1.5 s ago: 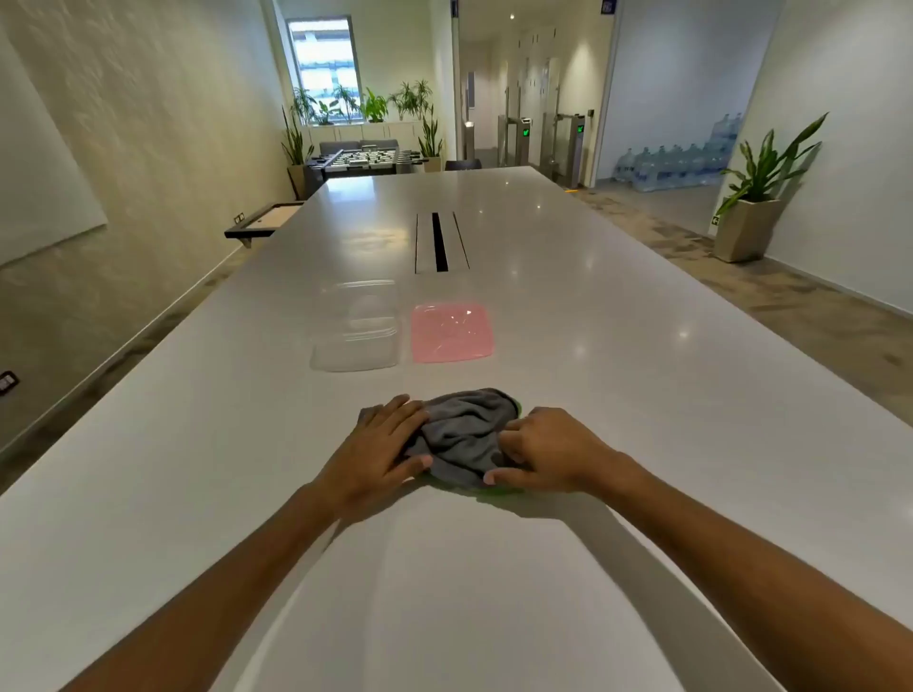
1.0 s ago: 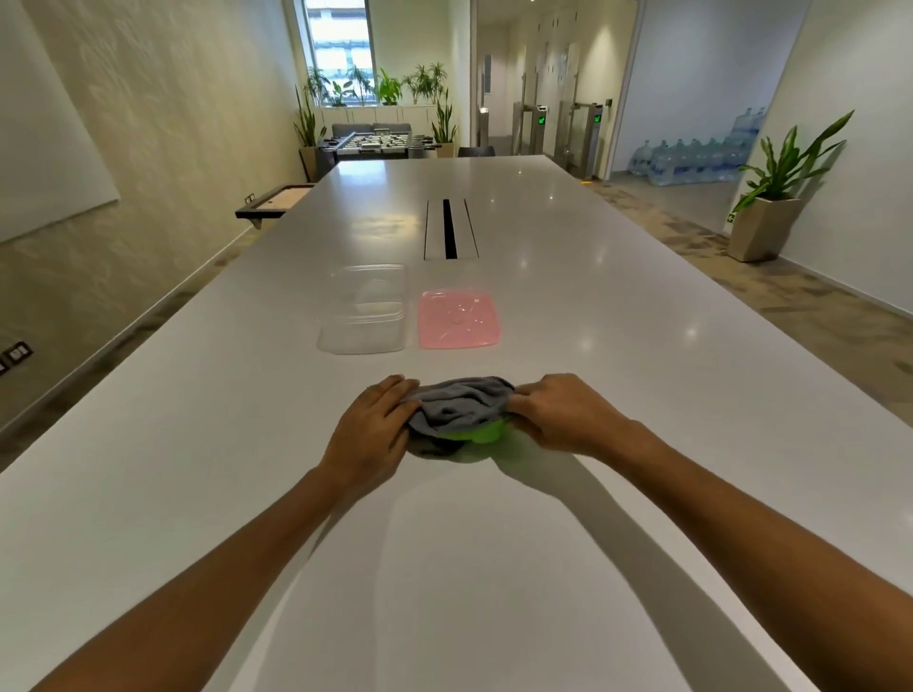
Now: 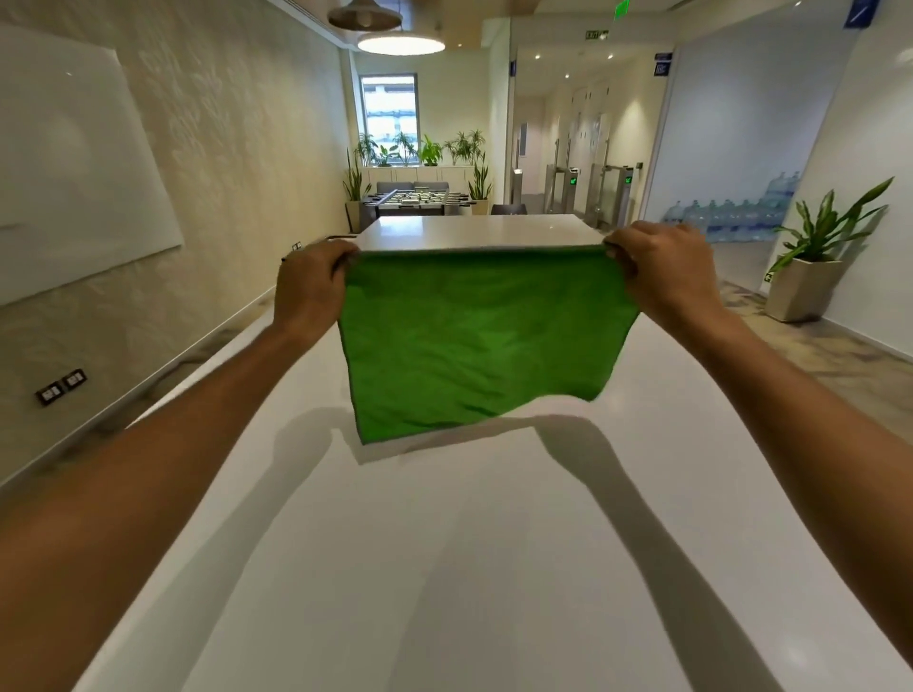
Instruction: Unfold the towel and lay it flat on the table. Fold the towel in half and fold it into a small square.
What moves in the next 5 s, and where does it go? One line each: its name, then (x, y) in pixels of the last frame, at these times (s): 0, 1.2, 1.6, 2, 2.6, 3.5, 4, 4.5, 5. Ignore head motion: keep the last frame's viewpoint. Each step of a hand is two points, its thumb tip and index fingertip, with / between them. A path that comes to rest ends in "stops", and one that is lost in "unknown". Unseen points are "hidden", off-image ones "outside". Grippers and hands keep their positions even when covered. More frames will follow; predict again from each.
green and gray towel: (482, 335) (474, 504) (473, 515) (473, 519) (472, 515) (476, 533) (467, 534) (469, 531) (477, 532)
left hand: (342, 255)/(354, 244) (413, 458)/(403, 436) (417, 512)/(402, 459) (387, 425)/(374, 410) (376, 424)/(371, 422) (341, 508)/(347, 496) (419, 492)/(418, 491) (444, 501)/(430, 462) (405, 495)/(380, 457)
right hand: (613, 248)/(608, 237) (555, 449)/(553, 438) (550, 472)/(555, 435) (554, 443)/(553, 420) (560, 430)/(560, 423) (602, 505)/(600, 496) (503, 488)/(500, 469) (486, 496)/(502, 459) (557, 490)/(585, 456)

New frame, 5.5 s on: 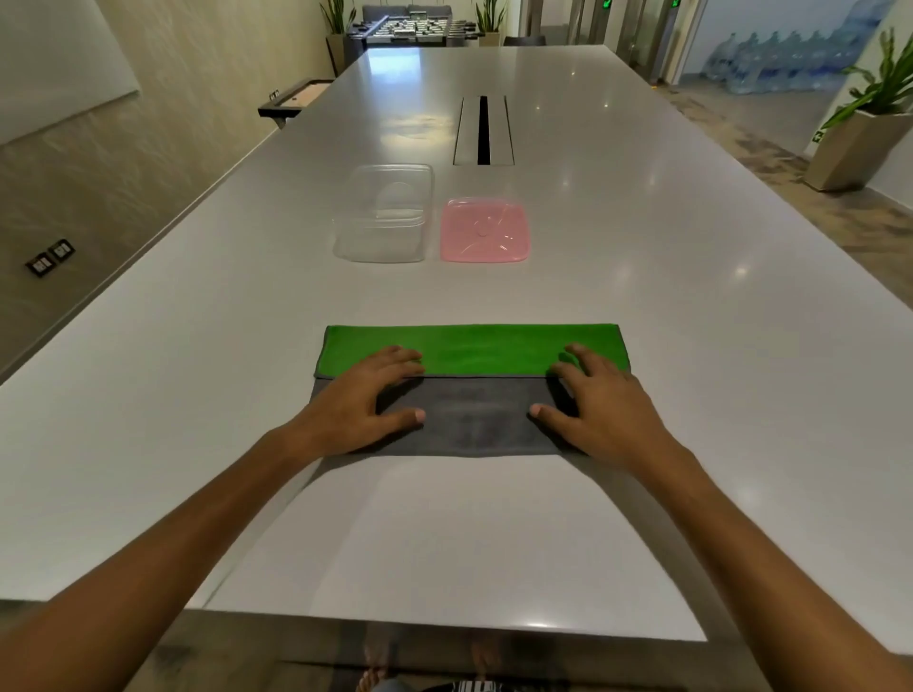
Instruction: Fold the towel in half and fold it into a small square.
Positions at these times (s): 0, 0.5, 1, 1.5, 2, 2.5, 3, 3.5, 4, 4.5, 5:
green and gray towel: (475, 387) (474, 388) (474, 381) (475, 361) (474, 357) (471, 358) (475, 359) (480, 358) (484, 358) (471, 358) (431, 357)
left hand: (424, 415)/(425, 367) (440, 449)/(439, 445) (370, 441)/(372, 433) (341, 354)/(341, 351) (342, 333)/(334, 339) (449, 342)/(448, 317) (424, 355)/(408, 317) (399, 346)/(374, 318) (395, 340)/(365, 322) (375, 335)/(332, 320) (352, 334)/(313, 344)
right hand: (533, 407)/(552, 372) (500, 461)/(505, 441) (578, 434)/(570, 425) (618, 353)/(619, 361) (608, 340)/(618, 334) (455, 352)/(464, 321) (521, 346)/(547, 314) (578, 337)/(624, 323) (606, 351)/(617, 350) (580, 301)/(578, 272) (473, 337)/(458, 309)

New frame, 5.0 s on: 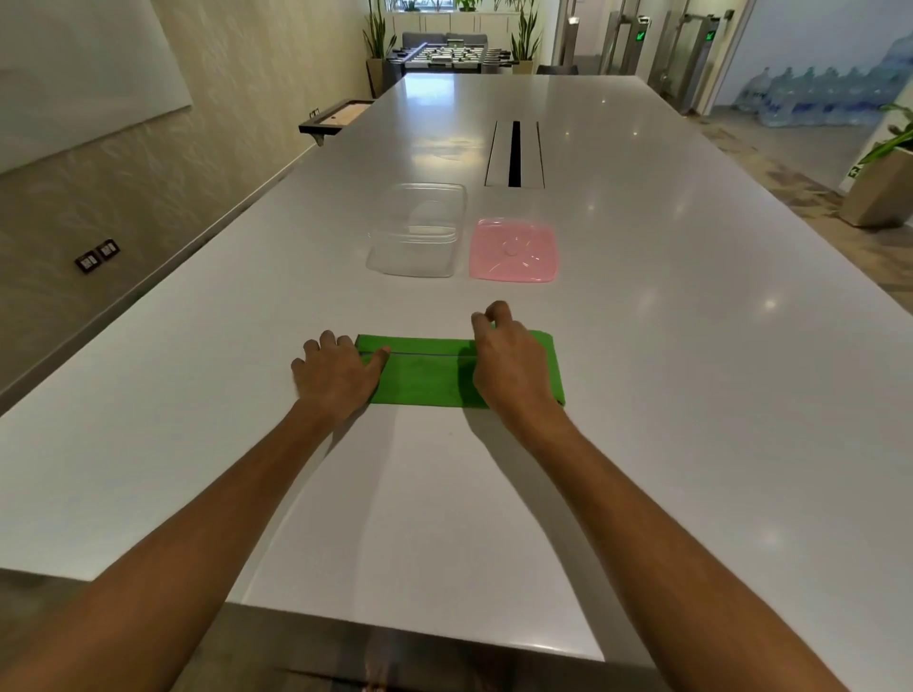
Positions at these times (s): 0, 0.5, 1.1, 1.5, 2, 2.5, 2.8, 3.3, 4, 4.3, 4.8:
green and gray towel: (456, 371) (446, 372) (447, 372) (459, 371) (493, 378) (500, 377) (502, 376) (501, 374) (496, 372) (495, 377) (502, 366)
left hand: (381, 344)/(343, 351) (378, 341)/(345, 345) (384, 341)/(361, 352) (419, 313)/(407, 296) (512, 324)/(505, 320) (506, 325)/(510, 329) (502, 352)/(490, 328) (516, 375)/(496, 338) (431, 380)/(461, 355) (436, 382)/(469, 362) (443, 324)/(469, 324)
right hand: (499, 354)/(486, 326) (490, 332)/(489, 333) (480, 359)/(484, 340) (482, 352)/(490, 333) (542, 329)/(524, 311) (526, 336)/(515, 320) (518, 359)/(504, 342) (520, 359)/(505, 345) (543, 397)/(514, 360) (545, 378)/(515, 368) (564, 354)/(533, 337)

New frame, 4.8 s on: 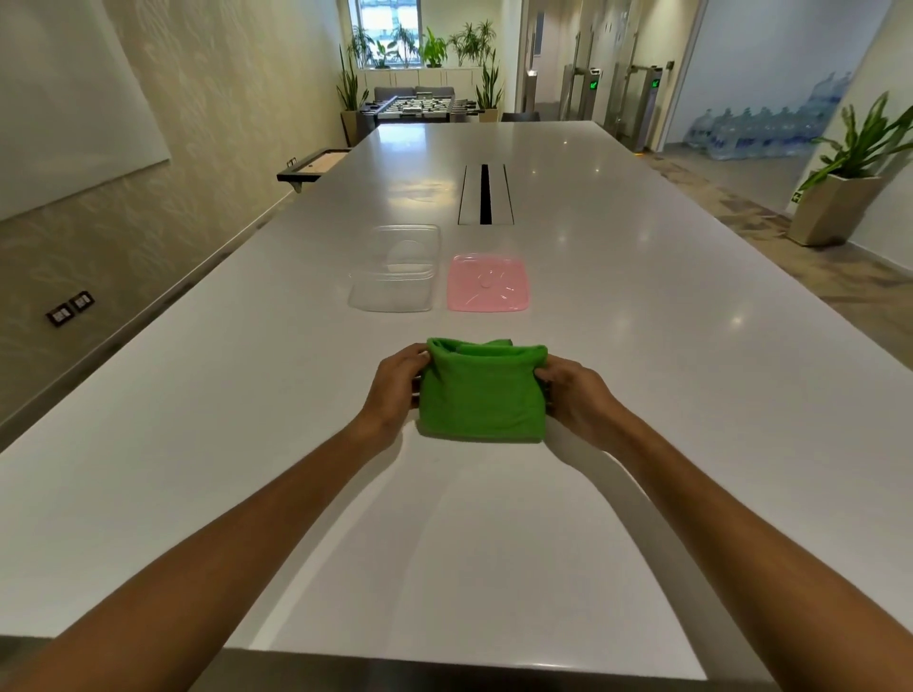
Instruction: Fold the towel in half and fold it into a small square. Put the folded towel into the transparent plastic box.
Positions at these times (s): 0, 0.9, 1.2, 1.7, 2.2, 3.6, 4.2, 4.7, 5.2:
green and gray towel: (482, 391) (476, 436) (471, 446) (465, 437) stops
transparent plastic box: (395, 270) (395, 270) (395, 270) (395, 270) (395, 270) (408, 278) (448, 323) (448, 329) (444, 331)
left hand: (424, 354)/(449, 353) (471, 398)/(469, 377) (472, 415)/(472, 391) (435, 354)/(436, 335) (351, 253)/(342, 258) (324, 243)/(352, 254) (376, 270)/(402, 289) (360, 276)/(382, 295) (364, 354)/(373, 390)
right hand: (539, 376)/(509, 362) (502, 387)/(503, 365) (481, 413)/(477, 394) (473, 370)/(473, 351) (456, 253)/(459, 247) (458, 232)/(463, 230) (511, 302)/(522, 304) (516, 304)/(515, 321) (495, 398)/(529, 423)

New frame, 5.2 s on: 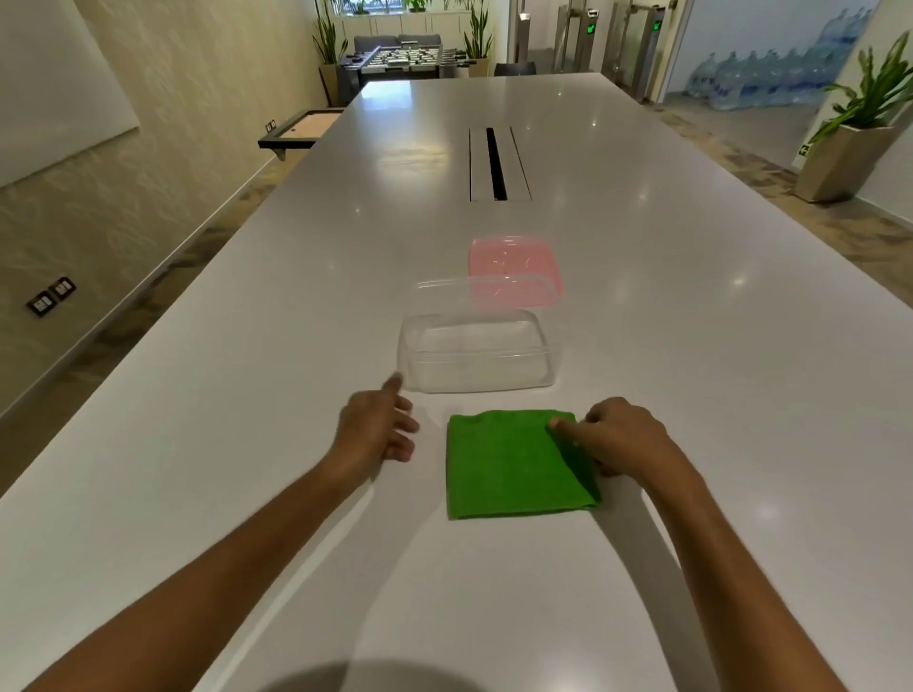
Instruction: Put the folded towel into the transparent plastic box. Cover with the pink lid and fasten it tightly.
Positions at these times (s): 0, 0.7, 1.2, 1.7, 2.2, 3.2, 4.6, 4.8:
green and gray towel: (519, 462) (527, 400) (494, 312) (484, 343) stops
pink plastic lid: (515, 271) (515, 271) (515, 271) (515, 271) (515, 271) (508, 251) (483, 309) (484, 314)
left hand: (398, 372)/(409, 410) (478, 374)/(478, 361) (453, 306)/(458, 299) (473, 302)/(464, 290) (456, 226)/(459, 220) (479, 208)/(478, 213) (424, 272)/(434, 269) (421, 276)/(431, 275)
right hand: (549, 418)/(584, 442) (558, 398)/(559, 363) (516, 304)/(526, 295) (510, 309)/(518, 301) (544, 268)/(533, 268) (526, 279)/(521, 261) (556, 279)/(564, 271) (552, 289)/(558, 279)

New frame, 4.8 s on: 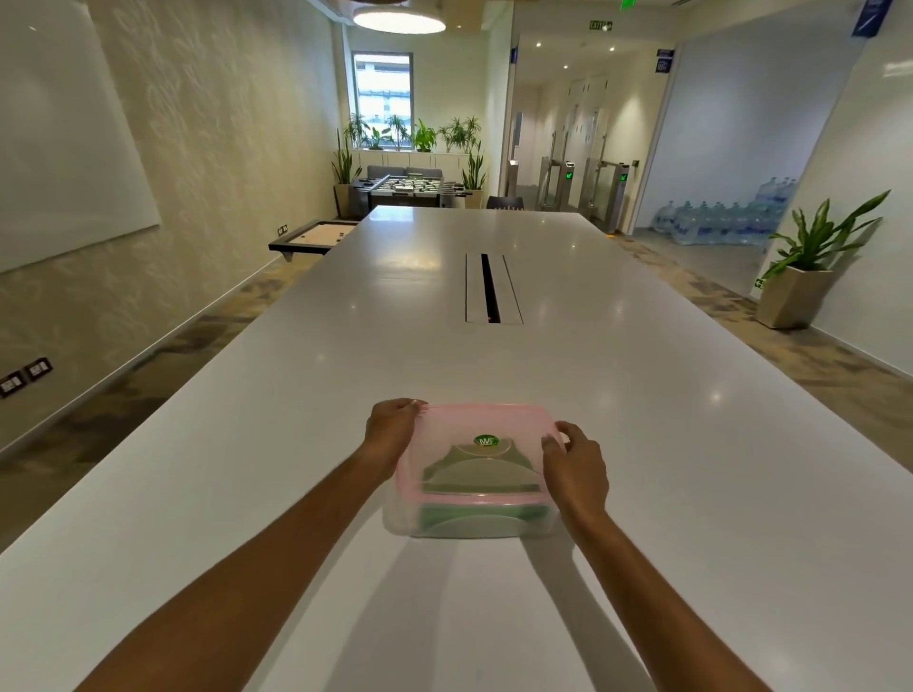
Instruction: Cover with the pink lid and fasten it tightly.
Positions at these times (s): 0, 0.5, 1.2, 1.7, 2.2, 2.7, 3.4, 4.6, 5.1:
green and gray towel: (481, 484) (481, 484) (481, 484) (481, 484) (481, 484) (481, 484) (472, 492) (399, 402) (402, 399)
transparent plastic box: (475, 491) (475, 491) (472, 491) (478, 491) (471, 496) (472, 495) (471, 493) (399, 404) (400, 404)
pink plastic lid: (481, 451) (479, 454) (477, 458) (479, 460) (473, 463) (472, 464) (473, 462) (396, 371) (398, 372)
left hand: (418, 407)/(428, 406) (415, 406)/(424, 410) (408, 404)/(413, 418) (401, 457)/(408, 450) (387, 475)/(379, 460) (387, 477)/(381, 459) (402, 409)/(420, 423) (362, 386)/(356, 371) (350, 380)/(351, 377)
right hand: (550, 432)/(556, 419) (545, 442)/(553, 440) (567, 448)/(559, 458) (568, 450)/(564, 456) (562, 455)/(558, 457) (566, 453)/(557, 461) (550, 476)/(567, 476) (451, 329)/(434, 348) (449, 329)/(424, 344)

